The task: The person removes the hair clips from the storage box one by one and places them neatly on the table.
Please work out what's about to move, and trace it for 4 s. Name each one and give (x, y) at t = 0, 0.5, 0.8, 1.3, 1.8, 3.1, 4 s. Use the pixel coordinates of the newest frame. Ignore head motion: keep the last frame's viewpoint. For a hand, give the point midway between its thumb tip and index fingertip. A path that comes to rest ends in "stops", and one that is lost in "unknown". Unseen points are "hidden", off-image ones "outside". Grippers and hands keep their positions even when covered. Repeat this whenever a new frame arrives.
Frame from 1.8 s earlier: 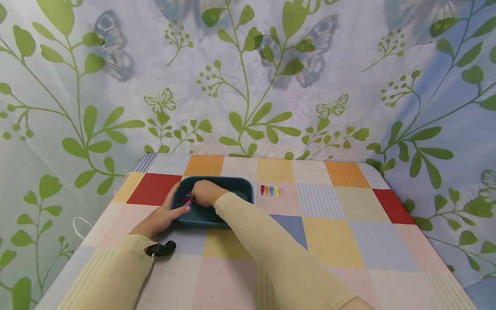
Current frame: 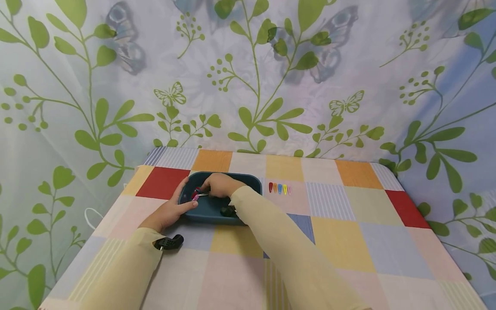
blue hair clip: hidden hidden hidden hidden hidden (223, 179) (288, 173)
right hand: (207, 194) (207, 196) (207, 197) (207, 198) (206, 200) (224, 180) (290, 173)

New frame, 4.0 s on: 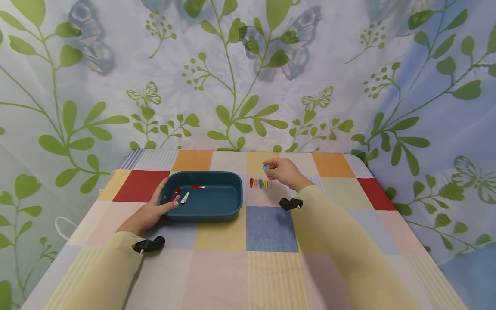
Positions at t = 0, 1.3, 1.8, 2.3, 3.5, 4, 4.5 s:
blue hair clip: (266, 168) (273, 182) stops
right hand: (268, 168) (276, 182) (277, 182) (277, 183) (260, 165) (222, 168) (200, 176)

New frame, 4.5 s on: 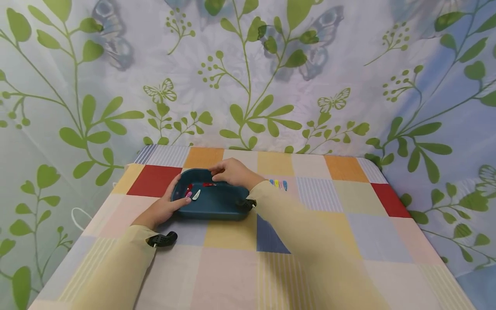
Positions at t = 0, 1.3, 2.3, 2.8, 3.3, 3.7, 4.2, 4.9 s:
right hand: (213, 174) (199, 195) (200, 199) (200, 199) (199, 203) (198, 202) (197, 198) (198, 196)

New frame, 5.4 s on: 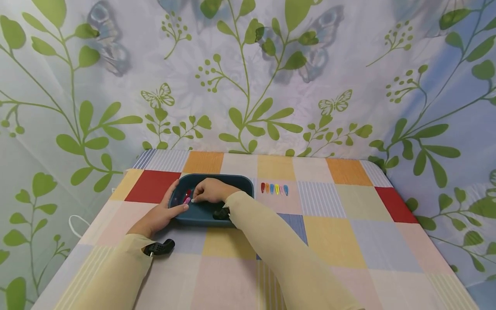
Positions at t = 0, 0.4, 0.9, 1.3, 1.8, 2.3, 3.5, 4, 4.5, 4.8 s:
white hair clip: (193, 200) (192, 198) (193, 195) (195, 193) (197, 184) (235, 163) (295, 182) (293, 187) stops
right hand: (197, 202) (197, 200) (197, 196) (196, 193) (198, 185) (235, 163) (298, 182) (295, 186) stops

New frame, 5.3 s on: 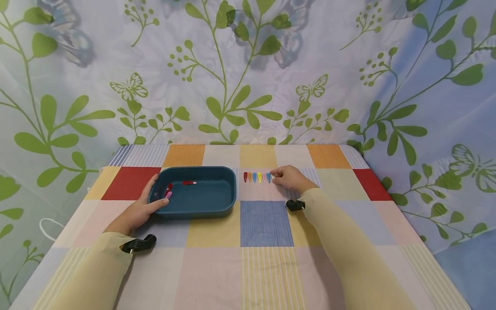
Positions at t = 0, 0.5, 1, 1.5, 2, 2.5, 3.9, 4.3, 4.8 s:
right hand: (275, 177) (277, 178) (276, 178) (276, 177) (278, 173) (255, 160) (188, 181) (190, 184) (190, 185)

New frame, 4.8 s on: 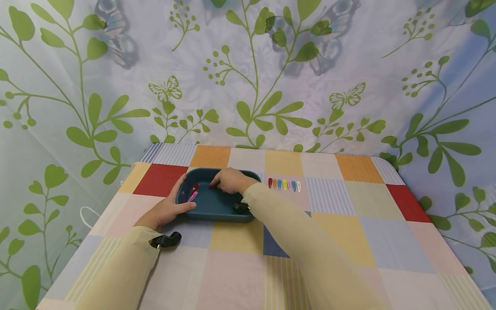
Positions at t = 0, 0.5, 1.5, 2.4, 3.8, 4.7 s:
red hair clip: (212, 187) (213, 189) (213, 192) (217, 179) (293, 167) (308, 179)
right hand: (217, 187) (216, 190) (215, 193) (218, 181) (295, 166) (310, 181)

